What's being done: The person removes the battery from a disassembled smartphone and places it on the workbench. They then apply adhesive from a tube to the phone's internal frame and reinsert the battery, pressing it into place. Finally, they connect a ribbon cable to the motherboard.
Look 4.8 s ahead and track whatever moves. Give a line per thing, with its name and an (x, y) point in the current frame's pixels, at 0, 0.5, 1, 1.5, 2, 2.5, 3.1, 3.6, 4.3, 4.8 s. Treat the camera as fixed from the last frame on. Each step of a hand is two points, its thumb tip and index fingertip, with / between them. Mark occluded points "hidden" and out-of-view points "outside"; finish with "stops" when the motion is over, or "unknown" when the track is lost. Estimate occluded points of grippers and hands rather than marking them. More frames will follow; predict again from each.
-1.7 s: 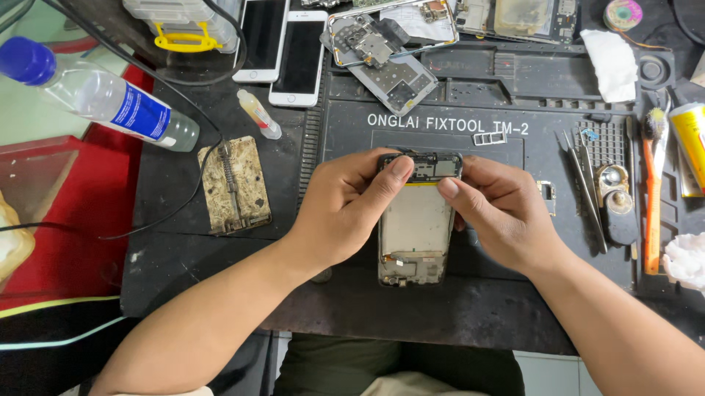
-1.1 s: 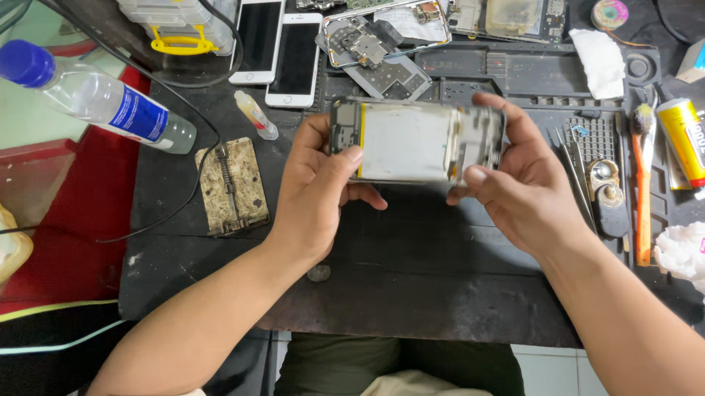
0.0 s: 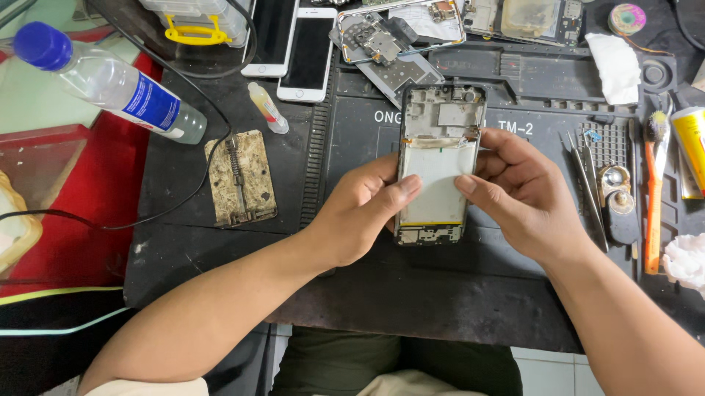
disassembled smartphone frame: (438, 163) (426, 169) (421, 171) (417, 155) (417, 159) (412, 164) (410, 175) (395, 181) (386, 175) (391, 177)
white phone battery with yellow edge: (436, 183) (431, 186) (428, 187) (432, 167) (432, 166) (425, 174) (419, 190) (407, 196) (400, 191) (398, 192)
left hand: (413, 180)/(444, 167) (412, 178)/(428, 150) (393, 159)/(419, 139) (393, 166)/(417, 129) (399, 172)/(394, 112) (375, 163)/(432, 141) (417, 191)/(443, 154) (425, 183)/(411, 114) (425, 186)/(426, 157) (436, 219)/(429, 126)
right hand: (464, 181)/(460, 140) (465, 177)/(468, 128) (458, 179)/(464, 146) (417, 197)/(431, 171) (427, 197)/(430, 189) (424, 216)/(418, 204) (462, 171)/(459, 170) (445, 178)/(440, 174) (440, 176)/(444, 180) (439, 185)/(441, 183)

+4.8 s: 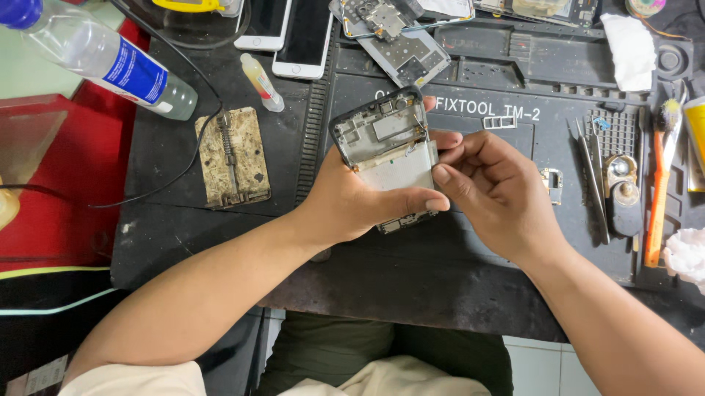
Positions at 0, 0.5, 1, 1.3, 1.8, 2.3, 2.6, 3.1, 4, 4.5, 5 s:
disassembled smartphone frame: (390, 160) (393, 154) (405, 155) (406, 155) (374, 129) (349, 122) (352, 127) (368, 145) (363, 141) (365, 138) (414, 180)
white phone battery with yellow edge: (397, 176) (407, 176) (414, 165) (415, 166) (431, 172) (559, 138) (481, 234) (474, 237) (473, 239) (550, 163) (529, 130)
phone motherboard: (551, 186) (551, 186) (551, 186) (551, 186) (551, 186) (551, 186) (546, 185) (539, 185) (505, 218) (622, 130) (476, 104)
left hand: (437, 204)/(433, 105) (422, 232)/(426, 101) (435, 249)/(433, 111) (436, 246)/(432, 109) (384, 218)/(397, 76) (282, 92)/(363, 37) (309, 80)/(354, 66) (379, 107)/(369, 68) (366, 100)/(342, 44) (360, 98)/(338, 38) (419, 171)/(413, 91)
right hand: (441, 170)/(442, 168) (440, 164)/(454, 134) (420, 181)/(444, 142) (416, 184)/(442, 141) (452, 182)/(490, 160) (573, 120)/(588, 109) (480, 210)/(470, 193) (541, 202)/(546, 155) (464, 272)/(488, 209) (524, 177)/(589, 115) (499, 122)/(517, 91)

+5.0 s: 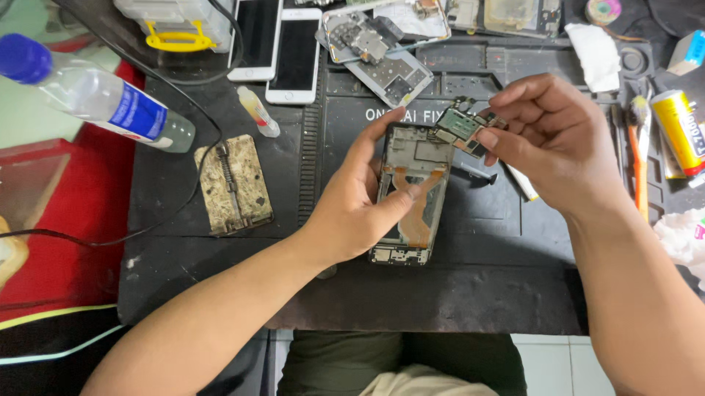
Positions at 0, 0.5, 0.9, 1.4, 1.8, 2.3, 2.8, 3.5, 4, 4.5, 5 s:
disassembled smartphone frame: (411, 194) (420, 195) (418, 208) (411, 205) (401, 197) (400, 208) (385, 214) (387, 206) (391, 219) (408, 218) (415, 222)
phone motherboard: (465, 126) (484, 101) (449, 144) (447, 149) (418, 142) (422, 165) (421, 179) (407, 169) (408, 182) (464, 159) (439, 183)
left hand: (416, 185)/(402, 111) (427, 199)/(404, 117) (426, 203)/(411, 125) (418, 175)/(419, 148) (385, 150)/(403, 154) (398, 162)/(414, 169) (400, 169)/(405, 187) (386, 155)/(402, 167) (399, 166)/(413, 178) (404, 180)/(415, 139) (402, 210)/(413, 132)
right hand: (484, 133)/(497, 104) (492, 128)/(488, 120) (471, 152)/(481, 134) (466, 159)/(478, 134) (470, 155)/(453, 145) (452, 184)/(457, 167) (444, 186)/(469, 197) (444, 174)/(456, 177) (454, 186)/(455, 157) (475, 148)/(481, 116) (452, 167)/(446, 148)

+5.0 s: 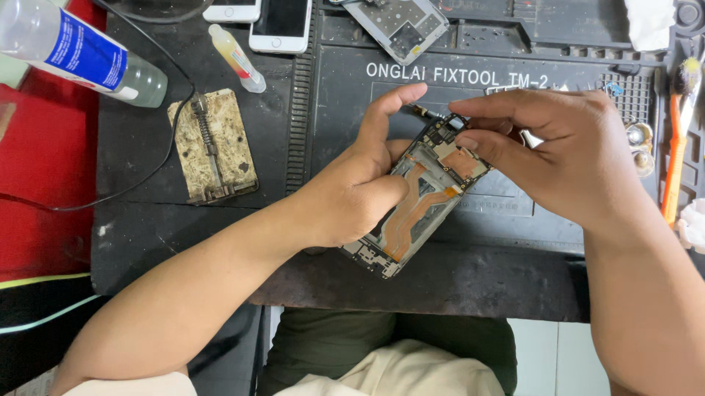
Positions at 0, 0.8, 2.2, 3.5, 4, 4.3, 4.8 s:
disassembled smartphone frame: (416, 197) (413, 191) (399, 170) (406, 157) (421, 159) (440, 159) (435, 177)
phone motherboard: (453, 153) (437, 148) (425, 125) (419, 119) (432, 120) (448, 119) (419, 138)
left hand: (401, 182)/(420, 89) (446, 182)/(443, 111) (399, 119)/(411, 121) (394, 126)/(387, 62) (407, 132)/(398, 65) (405, 145)/(429, 80) (427, 155)/(428, 130)
right hand: (464, 133)/(459, 110) (441, 132)/(459, 119) (463, 144)/(463, 151) (455, 145)/(445, 100) (454, 132)/(451, 106) (472, 123)/(467, 92) (465, 141)/(447, 92)

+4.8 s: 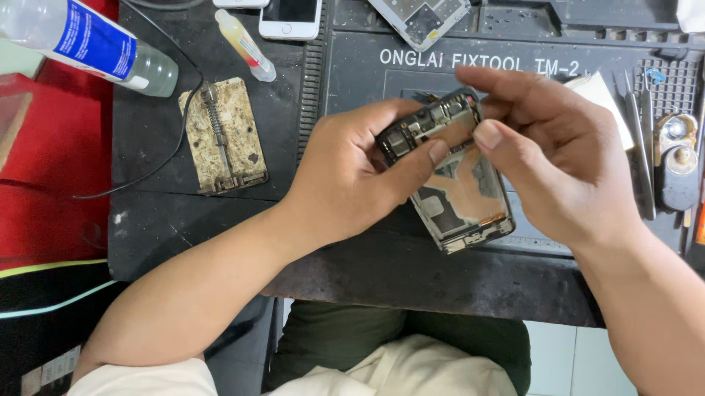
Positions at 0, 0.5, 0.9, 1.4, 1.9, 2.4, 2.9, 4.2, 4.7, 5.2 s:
disassembled smartphone frame: (448, 171) (445, 109) (449, 121) (441, 122) (440, 122) (441, 122) (437, 125) (434, 134) (440, 152) (438, 182)
phone motherboard: (433, 129) (376, 100) (391, 121) (381, 124) (378, 131) (377, 129) (373, 130) (372, 136) (408, 143) (390, 177)
left hand: (441, 148)/(443, 120) (389, 106)/(372, 107) (397, 134)/(412, 83) (405, 126)/(421, 88) (402, 131)/(418, 97) (404, 124)/(411, 94) (406, 127)/(409, 97) (401, 134)/(415, 111) (420, 234)/(397, 77) (398, 187)/(401, 145)
right hand: (483, 132)/(465, 79) (436, 196)/(457, 98) (448, 154)/(420, 138) (410, 132)/(423, 116) (411, 136)/(473, 94) (416, 143)/(464, 90) (439, 160)/(459, 93) (442, 181)/(441, 131) (449, 218)/(465, 101) (449, 238)/(438, 132)

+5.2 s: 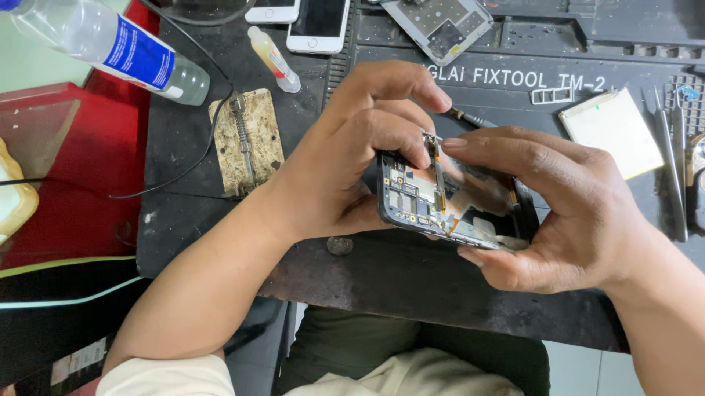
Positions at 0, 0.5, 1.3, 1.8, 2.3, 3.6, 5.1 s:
disassembled smartphone frame: (457, 196) (456, 198) (455, 206) (467, 159) (454, 166) (449, 182) (450, 153)
phone motherboard: (410, 189) (408, 193) (408, 205) (416, 152) (397, 173) hidden (409, 131)
left hand: (418, 199)/(422, 159) (433, 203)/(427, 182) (453, 213)/(422, 202) (412, 228)/(438, 82) (434, 177)/(446, 140) (428, 181)/(428, 162) (405, 148)/(419, 154)
right hand: (467, 251)/(459, 146) (471, 249)/(448, 158) (469, 257)/(441, 166) (461, 224)/(461, 143) (469, 197)/(477, 193) (495, 215)/(455, 213) (443, 214)/(458, 129)

